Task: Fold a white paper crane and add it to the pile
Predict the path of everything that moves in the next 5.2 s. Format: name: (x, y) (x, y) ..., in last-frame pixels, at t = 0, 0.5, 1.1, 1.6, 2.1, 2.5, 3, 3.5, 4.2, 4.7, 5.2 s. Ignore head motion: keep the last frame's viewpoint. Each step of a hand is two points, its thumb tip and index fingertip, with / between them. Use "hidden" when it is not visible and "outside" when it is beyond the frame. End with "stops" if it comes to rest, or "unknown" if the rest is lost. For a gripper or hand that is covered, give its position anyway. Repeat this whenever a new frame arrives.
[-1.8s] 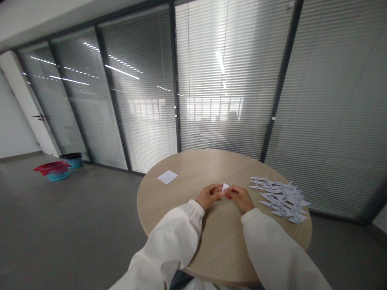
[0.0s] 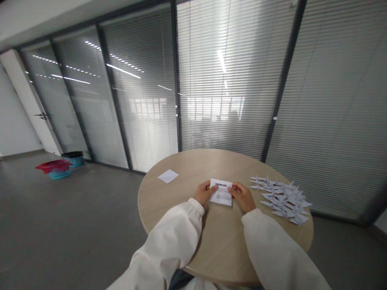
white origami paper with printed text: (221, 193) (220, 193) (219, 193) (217, 195) (216, 195) (215, 196) (215, 196) (214, 197) (219, 199) stops
right hand: (229, 188)/(229, 188) (228, 188)/(228, 185) (228, 189)/(224, 184) (226, 194)/(220, 190) (225, 197)/(217, 194) (226, 198)/(217, 196) (225, 199)/(217, 197) (222, 199)/(217, 195) (222, 194)/(220, 197) (222, 195)/(221, 199) (221, 196)/(221, 200)

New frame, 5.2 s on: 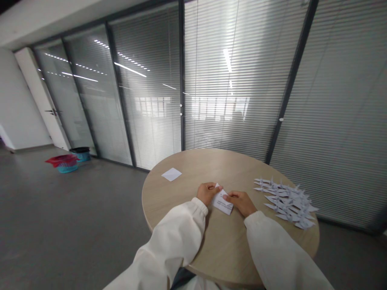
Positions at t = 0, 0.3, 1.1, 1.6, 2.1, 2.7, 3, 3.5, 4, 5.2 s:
left hand: (224, 187)/(221, 191) (223, 187)/(222, 191) (219, 183)/(222, 190) (223, 188)/(221, 192) (224, 190)/(221, 192) (225, 191)/(223, 192) (226, 192)/(223, 189) (225, 192)/(221, 184) (223, 190)/(220, 183) (221, 188)/(218, 182)

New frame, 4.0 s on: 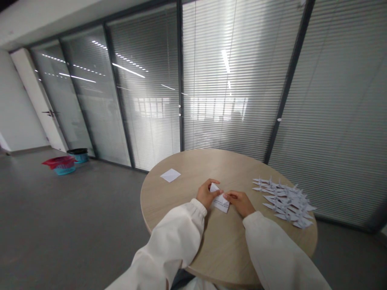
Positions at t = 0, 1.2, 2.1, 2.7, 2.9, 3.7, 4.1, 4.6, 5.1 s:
left hand: (222, 191)/(219, 184) (220, 189)/(217, 183) (222, 189)/(218, 184) (220, 186)/(217, 184) (219, 186)/(218, 185) (219, 186)/(220, 186) (223, 193)/(223, 194) (221, 191)/(222, 192) (221, 189)/(221, 190)
right hand: (225, 195)/(222, 198) (228, 194)/(226, 196) (226, 194)/(226, 196) (227, 194)/(226, 196) (226, 194)/(226, 197) (229, 192)/(228, 193) (228, 192)/(227, 194) (231, 190)/(229, 191) (231, 189)/(229, 190)

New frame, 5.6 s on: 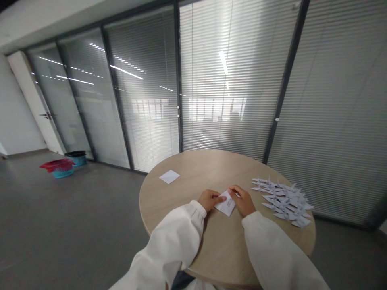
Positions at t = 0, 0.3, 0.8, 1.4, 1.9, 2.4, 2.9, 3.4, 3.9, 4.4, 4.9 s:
white origami paper with printed text: (226, 203) (221, 191) (218, 189) (222, 192) (224, 192) (224, 192) (225, 192) (226, 194) (227, 192) (225, 193) (226, 197)
left hand: (226, 198)/(223, 204) (220, 188)/(219, 192) (217, 186)/(217, 189) (224, 195)/(225, 194) (225, 196)/(227, 197) (226, 198)/(228, 198) (226, 199)/(227, 199) (228, 202)/(228, 203) (223, 193)/(221, 191) (220, 188)/(217, 186) (222, 189)/(220, 189)
right hand: (230, 190)/(228, 191) (230, 192)/(224, 185) (223, 198)/(221, 195) (227, 193)/(227, 193) (227, 194)/(230, 189) (227, 194)/(232, 186) (227, 194)/(232, 186) (226, 196)/(230, 182) (229, 192)/(232, 182) (226, 195)/(227, 188) (224, 198)/(225, 196)

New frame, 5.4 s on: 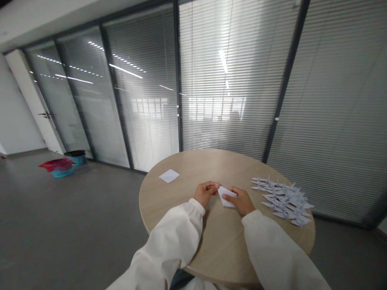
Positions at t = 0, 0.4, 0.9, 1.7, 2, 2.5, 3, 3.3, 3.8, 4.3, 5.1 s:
left hand: (220, 186)/(221, 187) (219, 185)/(221, 187) (218, 183)/(219, 188) (218, 185)/(217, 191) (219, 186)/(217, 191) (221, 190)/(217, 193) (222, 190)/(217, 194) (220, 188)/(215, 192) (220, 188)/(215, 191) (222, 190)/(219, 193) (222, 191)/(219, 197)

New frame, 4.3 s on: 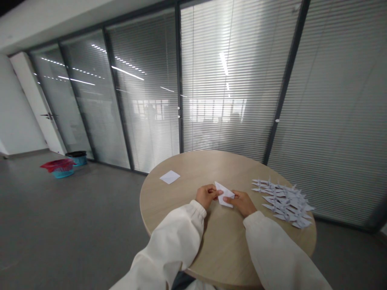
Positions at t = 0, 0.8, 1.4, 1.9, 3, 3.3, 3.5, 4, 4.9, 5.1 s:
left hand: (222, 192)/(220, 194) (223, 193)/(220, 199) (223, 192)/(221, 199) (222, 191)/(219, 200) (219, 187)/(217, 196) (220, 189)/(219, 194) (224, 195)/(221, 184) (221, 193)/(221, 179) (218, 187)/(218, 188) (220, 191)/(221, 191)
right hand: (225, 199)/(224, 197) (225, 199)/(223, 198) (224, 198)/(223, 197) (225, 196)/(223, 194) (229, 190)/(226, 194) (229, 190)/(227, 195) (231, 189)/(227, 194) (231, 189)/(227, 192) (227, 193)/(226, 198) (226, 191)/(227, 194)

